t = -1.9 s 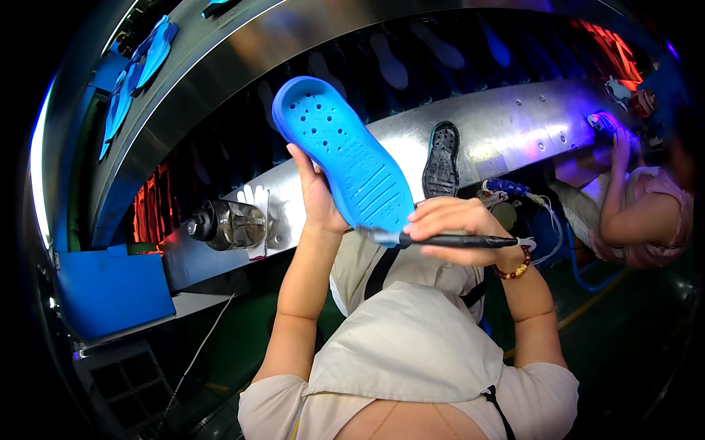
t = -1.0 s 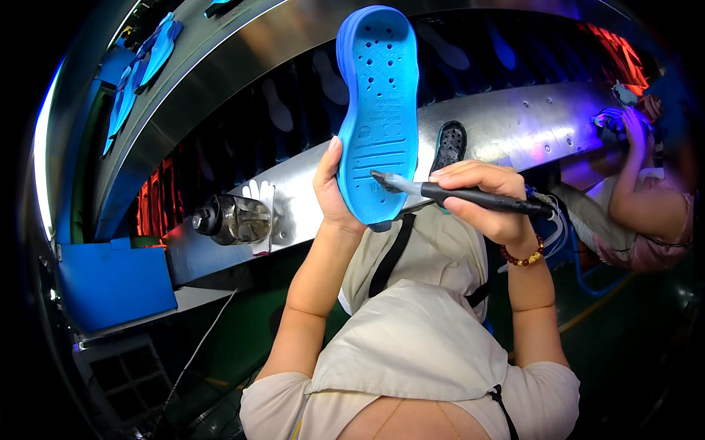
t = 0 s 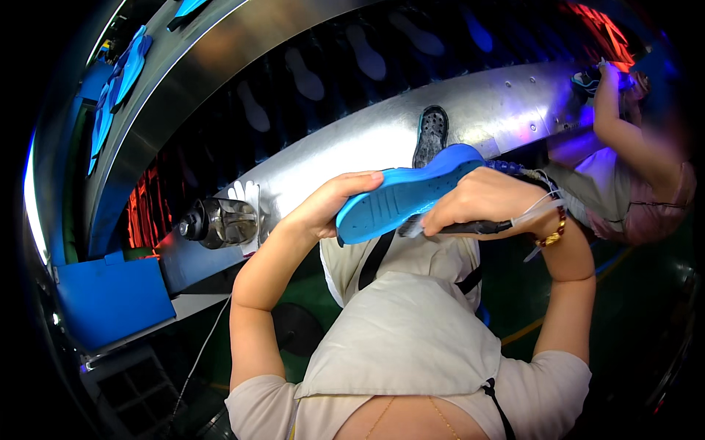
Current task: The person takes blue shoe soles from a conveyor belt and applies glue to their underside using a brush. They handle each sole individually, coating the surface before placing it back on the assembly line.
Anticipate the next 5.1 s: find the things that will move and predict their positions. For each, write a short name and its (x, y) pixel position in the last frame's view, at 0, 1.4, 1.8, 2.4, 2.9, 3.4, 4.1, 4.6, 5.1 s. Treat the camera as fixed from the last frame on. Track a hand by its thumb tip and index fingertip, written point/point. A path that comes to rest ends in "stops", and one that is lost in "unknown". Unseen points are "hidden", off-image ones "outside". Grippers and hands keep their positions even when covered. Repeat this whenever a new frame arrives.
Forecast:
black-handled glue brush: (457, 228) (461, 168) (475, 164) (479, 162) (476, 160) (477, 162) (490, 158) (520, 140) (472, 122)
blue shoe sole: (408, 194) outside outside stops
blue shoe sole: hidden outside outside outside outside outside outside outside (427, 151)
left hand: (379, 169)/(397, 176) outside outside outside outside outside outside (365, 56)/(402, 35) (370, 136)/(444, 135)
right hand: (454, 235)/(440, 229) (467, 165)/(456, 157) (479, 163)/(471, 156) (479, 159)/(471, 152) (479, 157)/(470, 151) (484, 161)/(476, 154) (493, 158)/(485, 149) (522, 144)/(519, 132) (469, 121)/(462, 113)

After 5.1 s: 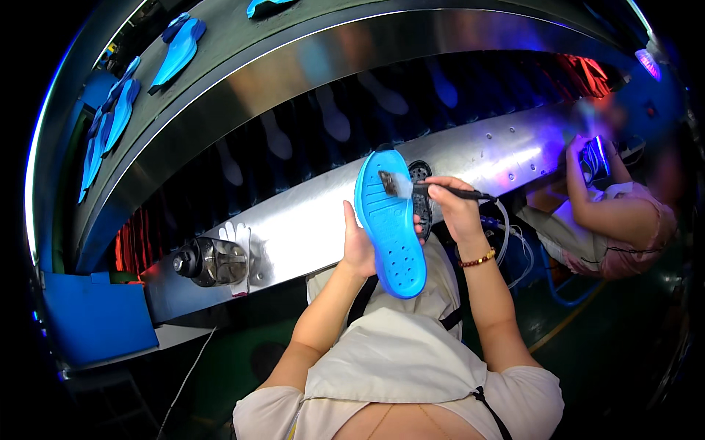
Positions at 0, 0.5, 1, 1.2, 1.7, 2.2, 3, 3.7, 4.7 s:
black-handled glue brush: (435, 190) (425, 267) (437, 212) (441, 251) (435, 250) (432, 248) (481, 253) (465, 229) (452, 266)
blue shoe sole: (390, 223) (358, 213) (384, 217) (367, 204) (343, 184) (391, 167) (414, 238) (373, 192) (371, 191)
left hand: (341, 203)/(409, 203) (316, 198)/(373, 194) (327, 195)/(390, 184) (312, 193)/(386, 181) (277, 185)/(357, 156) (342, 192)/(384, 176) (381, 212)/(401, 225) (322, 177)/(378, 171) (318, 177)/(364, 161)
right hand: (432, 190)/(427, 182) (411, 270)/(407, 260) (423, 227)/(415, 213) (427, 256)/(418, 242) (433, 260)/(425, 247) (431, 252)/(422, 239) (467, 266)/(454, 255) (455, 237)/(449, 224) (440, 266)/(437, 256)

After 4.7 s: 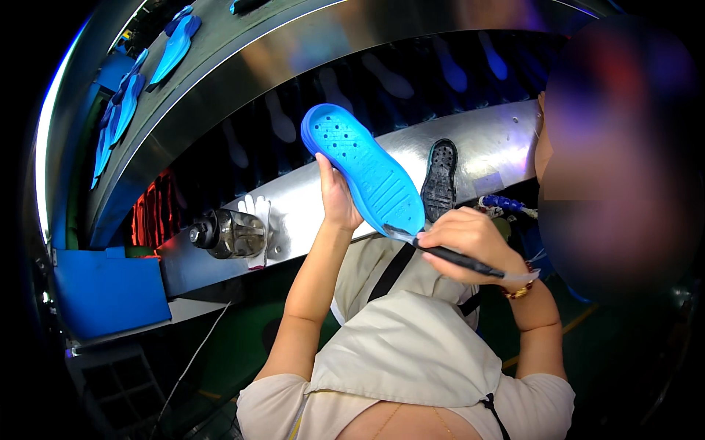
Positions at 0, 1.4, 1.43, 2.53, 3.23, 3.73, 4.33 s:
black-handled glue brush: (444, 253) (444, 239) (444, 246) (468, 246) (487, 219) (451, 161) (443, 155)
blue shoe sole: (365, 170) (380, 114) (378, 115) (438, 198) (412, 195) (409, 187) (411, 170)
left hand: (316, 156)/(363, 140) (332, 146)/(380, 119) (333, 144)/(381, 118) (412, 172)/(426, 186) (388, 174)/(395, 180) (412, 171)/(426, 174) (399, 162)/(412, 165)
right hand: (433, 252)/(429, 241) (434, 238)/(428, 222) (430, 244)/(424, 229) (458, 251)/(446, 246) (474, 235)/(464, 220) (427, 161)/(429, 177) (435, 155)/(436, 148)

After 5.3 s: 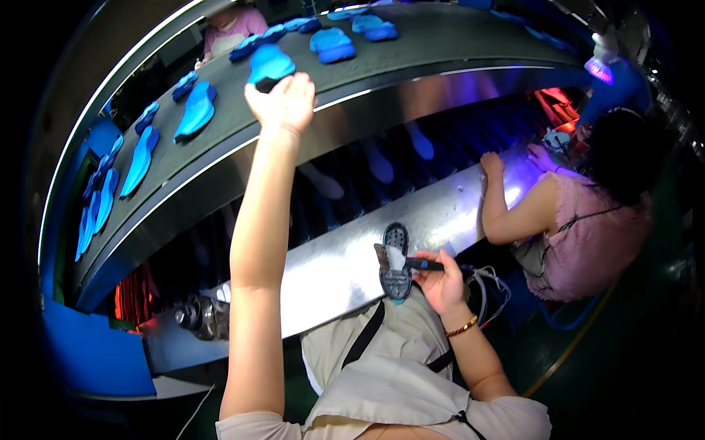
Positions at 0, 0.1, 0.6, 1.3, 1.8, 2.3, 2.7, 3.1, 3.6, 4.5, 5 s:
black-handled glue brush: (416, 263) (429, 263) (431, 267) (450, 262) (462, 254) (414, 231) (410, 304) (409, 278) (413, 274) (409, 269) (409, 297)
blue shoe sole: (332, 45) (332, 45) (332, 45) (347, 84) (377, 266) (385, 272) (352, 269) (368, 267) (344, 245) (332, 228) (390, 266)
left hand: (250, 82)/(287, 69) (299, 50)/(307, 62) (354, 67)/(324, 41) (282, 106)/(288, 96) (356, 254)/(391, 257) (342, 255)/(397, 250) (311, 256)/(362, 249) (316, 252)/(366, 237) (294, 243)/(359, 224) (284, 232)/(343, 210) (352, 260)/(376, 260)
right hand: (444, 250)/(420, 253) (450, 252)/(427, 250) (428, 270)/(424, 257) (446, 259)/(441, 252) (464, 256)/(458, 244) (404, 230)/(401, 225) (400, 309)/(392, 299) (395, 290)/(386, 279) (406, 285)/(397, 271) (412, 273)/(402, 263) (404, 314)/(388, 305)

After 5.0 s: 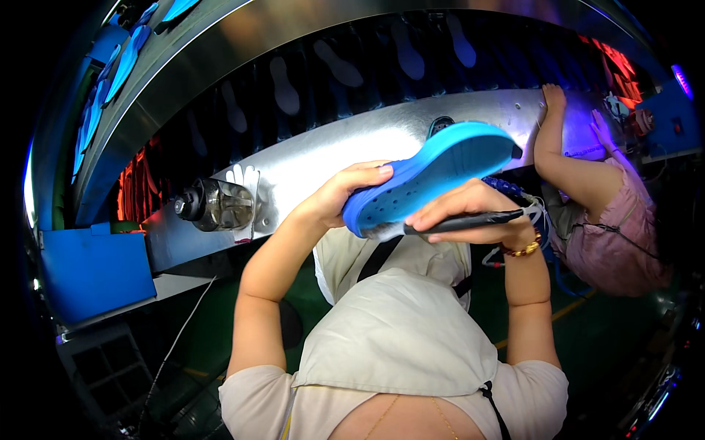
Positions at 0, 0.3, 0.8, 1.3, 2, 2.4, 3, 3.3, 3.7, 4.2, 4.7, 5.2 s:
black-handled glue brush: (446, 223) (460, 226) (464, 195) (442, 184) (448, 204) (441, 195) (440, 195) (432, 230) (453, 232) (468, 199) (465, 142) (476, 183)
blue shoe sole: (430, 178) (409, 202) (389, 182) (382, 183) (352, 162) (357, 125) (375, 104) (394, 113) (417, 184) (403, 184) (401, 151) (396, 70)
left hand: (384, 162)/(410, 166) (382, 180)/(402, 189) (329, 160)/(363, 169) (335, 143)/(399, 144) (288, 134)/(359, 112) (300, 127)/(362, 105) (329, 119)/(374, 107) (343, 114)/(390, 114) (395, 158)/(413, 160) (388, 166)/(401, 165) (368, 139)/(396, 143) (329, 68)/(372, 57)
right hand: (435, 241)/(420, 227) (452, 243)/(436, 232) (459, 211)/(450, 196) (428, 193)/(421, 182) (437, 223)/(430, 207) (438, 209)/(428, 192) (433, 205)/(426, 187) (422, 239)/(414, 226) (444, 236)/(431, 228) (462, 208)/(451, 199) (459, 138)/(452, 135) (481, 182)/(470, 176)

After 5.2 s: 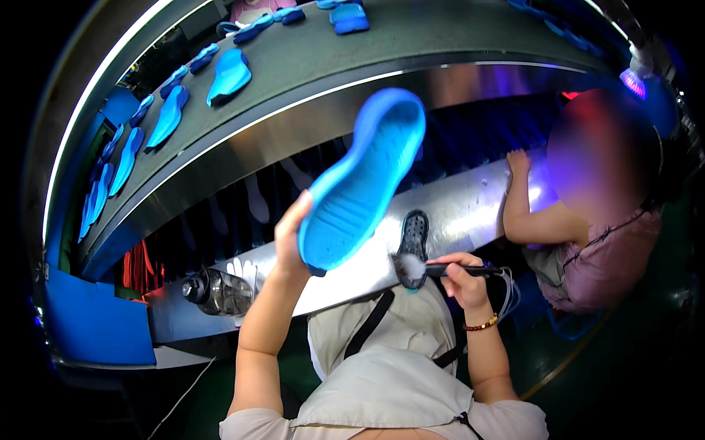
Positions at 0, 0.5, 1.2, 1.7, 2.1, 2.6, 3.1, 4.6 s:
black-handled glue brush: (443, 269) (451, 262) (443, 266) (460, 253) (462, 240) (392, 238) (404, 249) (406, 285)
blue shoe sole: (361, 181) (301, 39) (301, 39) (301, 39) (301, 39) hidden hidden hidden
blue shoe sole: (349, 18) (349, 18) (354, 7) (401, 98) (372, 270) (381, 268) (363, 270) (358, 216)
left hand: (303, 190)/(339, 174) (324, 25)/(344, 27) (362, 30)/(357, 24) (370, 153)/(384, 140) (343, 253)/(393, 258) (335, 251)/(382, 241) (318, 247)/(371, 241) (325, 238)/(364, 227)
right hand: (447, 268)/(437, 264) (456, 258)/(448, 255) (446, 262)/(439, 260) (448, 253)/(447, 240) (467, 245)/(463, 231) (380, 240)/(377, 230) (389, 256)/(385, 240) (399, 294)/(393, 281)

